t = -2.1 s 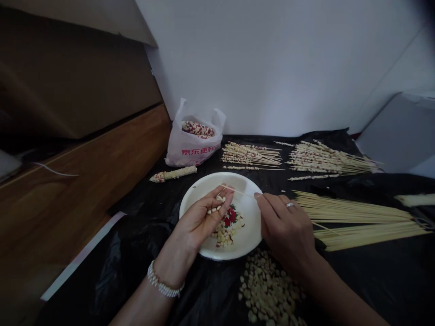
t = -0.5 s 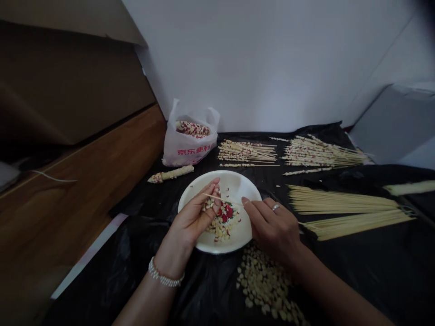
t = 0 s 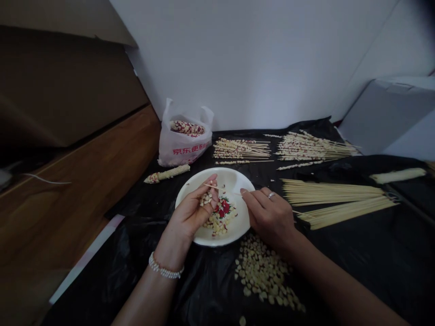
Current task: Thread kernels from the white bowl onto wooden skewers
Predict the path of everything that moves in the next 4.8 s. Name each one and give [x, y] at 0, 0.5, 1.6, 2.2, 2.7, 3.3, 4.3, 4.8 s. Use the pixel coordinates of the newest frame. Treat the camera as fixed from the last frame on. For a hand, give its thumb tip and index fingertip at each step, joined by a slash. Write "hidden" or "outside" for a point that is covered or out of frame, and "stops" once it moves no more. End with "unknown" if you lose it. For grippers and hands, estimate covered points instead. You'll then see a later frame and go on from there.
wooden skewer: [247, 197] [249, 197] [249, 214] [249, 214] [248, 214] [246, 213] [251, 210] [251, 210]
right hand: [246, 202]/[241, 191] [246, 201]/[240, 191] [237, 204]/[225, 208] [236, 204]/[227, 210] [236, 205]/[226, 210] [234, 204]/[225, 208] [237, 198]/[227, 201] [236, 200]/[227, 206]

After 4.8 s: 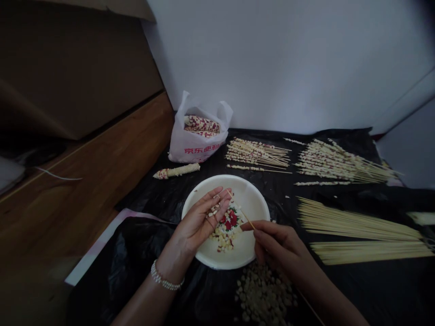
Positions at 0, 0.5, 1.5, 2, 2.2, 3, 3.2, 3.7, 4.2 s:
wooden skewer: [266, 244] [265, 246] [260, 248] [261, 248] [261, 248] [260, 249] [260, 249] [258, 251] [258, 247]
handful of corn kernels: [213, 211] [211, 209] [213, 212] [214, 213] [214, 212] [214, 212] [213, 213] [214, 214] [219, 218]
left hand: [221, 200]/[222, 187] [214, 191]/[220, 186] [221, 200]/[221, 190] [221, 199]/[222, 191] [221, 199]/[221, 191] [221, 199]/[221, 193] [221, 200]/[220, 194] [223, 201]/[222, 197] [231, 208]/[229, 205]
right hand: [252, 229]/[238, 228] [251, 231]/[238, 229] [247, 235]/[234, 235] [248, 234]/[235, 234] [248, 234]/[236, 234] [247, 236]/[234, 234] [247, 236]/[233, 233] [246, 237]/[231, 233] [244, 231]/[230, 229]

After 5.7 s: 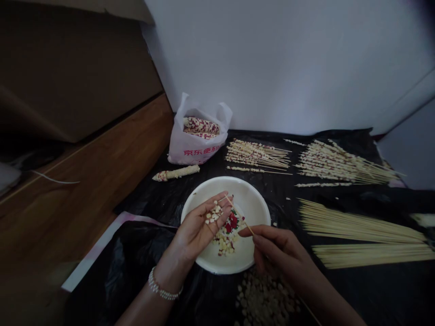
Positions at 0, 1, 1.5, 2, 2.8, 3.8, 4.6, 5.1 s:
handful of corn kernels: [213, 213] [213, 217] [213, 216] [212, 215] [212, 217] [218, 222] [216, 216] [211, 215]
left hand: [217, 205]/[224, 192] [220, 203]/[221, 193] [218, 200]/[220, 192] [218, 201]/[220, 193] [221, 201]/[221, 195] [226, 205]/[230, 203] [218, 207]/[222, 193] [214, 198]/[219, 191]

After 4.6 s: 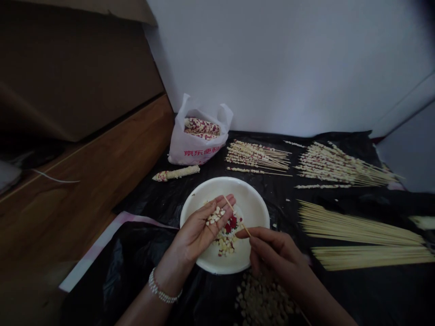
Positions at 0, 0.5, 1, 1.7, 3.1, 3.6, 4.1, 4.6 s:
left hand: [218, 207]/[222, 192] [215, 197]/[219, 191] [218, 202]/[218, 194] [217, 203]/[217, 191] [220, 201]/[221, 194] [218, 200]/[219, 197] [224, 207]/[223, 204] [223, 208]/[226, 197]
right hand: [248, 235]/[234, 233] [249, 236]/[234, 233] [247, 238]/[233, 235] [247, 238]/[234, 236] [246, 241]/[232, 241] [245, 242]/[231, 242] [245, 243]/[230, 241] [247, 238]/[232, 235]

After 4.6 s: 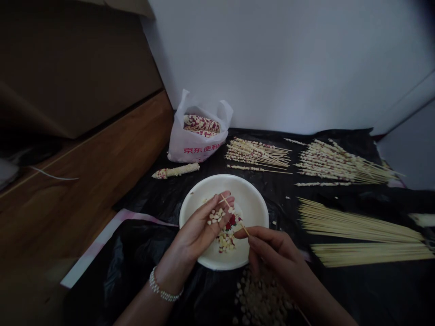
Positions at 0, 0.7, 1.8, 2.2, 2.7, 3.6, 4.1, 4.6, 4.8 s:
left hand: [223, 206]/[226, 195] [216, 198]/[220, 190] [220, 200]/[221, 191] stops

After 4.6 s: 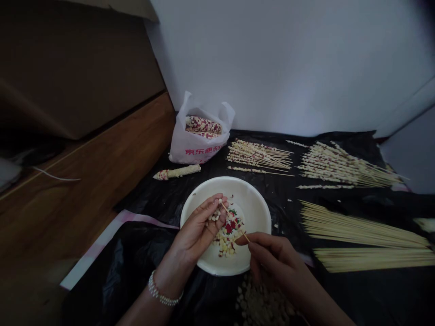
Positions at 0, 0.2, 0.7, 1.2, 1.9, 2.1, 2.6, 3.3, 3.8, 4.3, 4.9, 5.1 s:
left hand: [220, 203]/[219, 195] [220, 204]/[221, 196] [221, 203]/[220, 198] [220, 205]/[217, 199] [228, 213]/[225, 207] [224, 209]/[226, 199] [225, 211]/[225, 192] [220, 203]/[223, 194] stops

